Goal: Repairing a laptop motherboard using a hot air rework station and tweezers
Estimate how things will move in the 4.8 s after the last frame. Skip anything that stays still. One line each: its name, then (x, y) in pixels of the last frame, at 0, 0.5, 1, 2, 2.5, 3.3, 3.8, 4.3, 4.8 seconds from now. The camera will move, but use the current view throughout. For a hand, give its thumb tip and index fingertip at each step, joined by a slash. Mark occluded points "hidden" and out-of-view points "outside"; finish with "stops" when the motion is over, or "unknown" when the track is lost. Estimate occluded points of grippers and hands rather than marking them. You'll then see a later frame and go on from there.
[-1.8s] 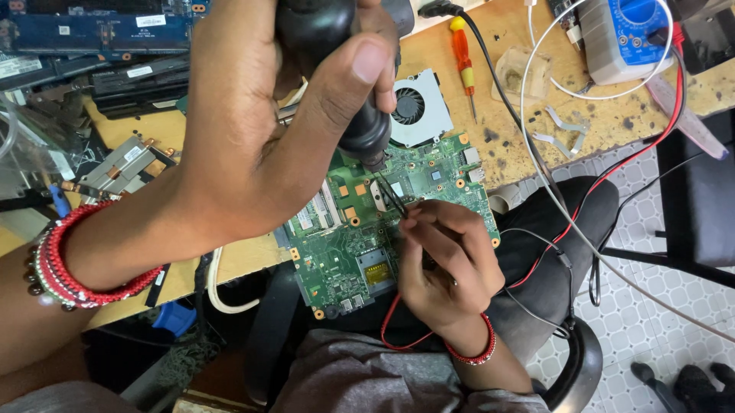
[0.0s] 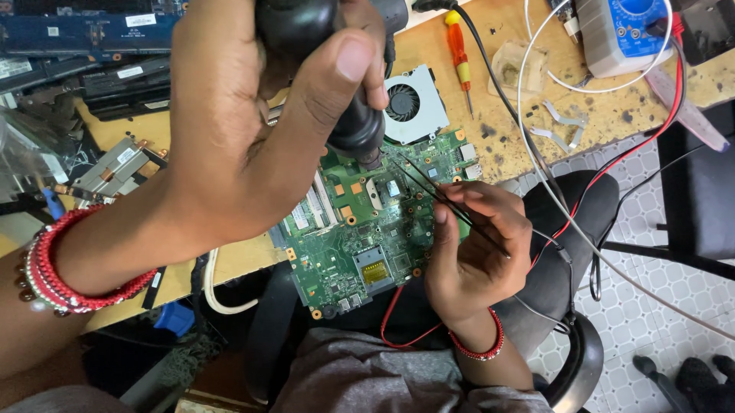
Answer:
black hot air rework gun: (322, 60) (318, 62) (314, 61) (312, 39) (312, 39) (310, 42) (312, 42) stops
black metal tweezers: (450, 208) (444, 204) (528, 179) (442, 143) (440, 143) (434, 148) (435, 146) (437, 145) (477, 136)
left hand: (350, 48)/(348, 33) (353, 51)/(346, 32) (347, 45)/(345, 12) (345, 33)/outside (346, 35)/outside (344, 35)/outside (346, 36)/outside (348, 36)/outside (351, 43)/outside
right hand: (447, 207)/(470, 205) (439, 206)/(468, 204) (527, 180)/(557, 167) (440, 146)/(458, 134) (439, 148)/(455, 137) (437, 149)/(452, 138) (439, 147)/(457, 135) (443, 149)/(461, 138) (482, 137)/(506, 131)

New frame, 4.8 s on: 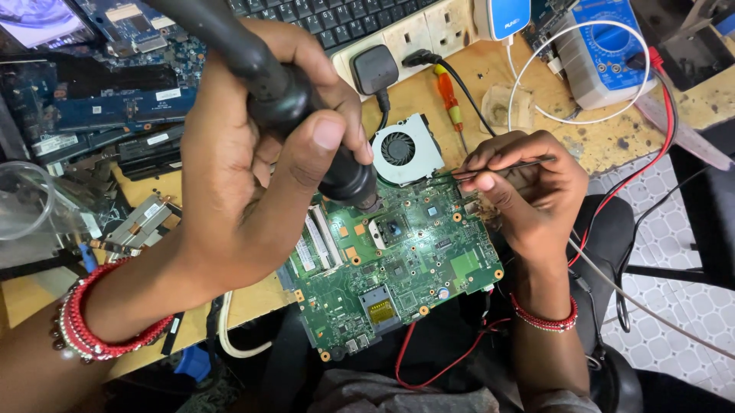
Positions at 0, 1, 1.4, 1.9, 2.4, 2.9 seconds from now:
black metal tweezers: (471, 174) (460, 177) (444, 191) (441, 188) stops
right hand: (475, 175)/(497, 169) (466, 180)/(484, 172) (446, 195)/(465, 185) (441, 196)/(460, 184) (445, 195)/(463, 185) (446, 192)/(463, 182)

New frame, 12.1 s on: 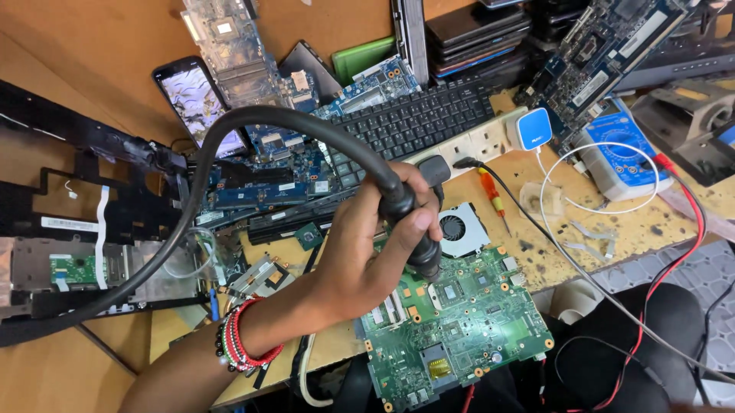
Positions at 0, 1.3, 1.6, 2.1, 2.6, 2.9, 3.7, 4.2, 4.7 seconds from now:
right hand: (687, 382)/(681, 383) (487, 269)/(484, 261) (486, 269)/(488, 261) (485, 268)/(487, 260) (483, 267)/(485, 263) (482, 269)/(486, 267) (487, 267)/(493, 260) stops

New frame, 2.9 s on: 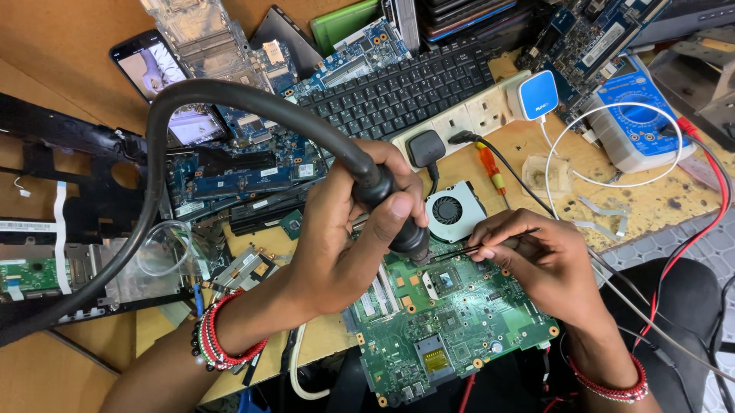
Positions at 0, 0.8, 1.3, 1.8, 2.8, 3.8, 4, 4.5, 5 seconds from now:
black metal tweezers: (477, 248) (487, 242) (491, 242) (488, 242) (496, 239) (490, 243) (489, 244) stops
right hand: (481, 254)/(485, 251) (487, 252)/(493, 244) (492, 251)/(499, 242) (491, 250)/(495, 242) (497, 247)/(501, 239) (493, 251)/(498, 242) (490, 254)/(496, 243) (487, 254)/(492, 244) (482, 256)/(489, 247)

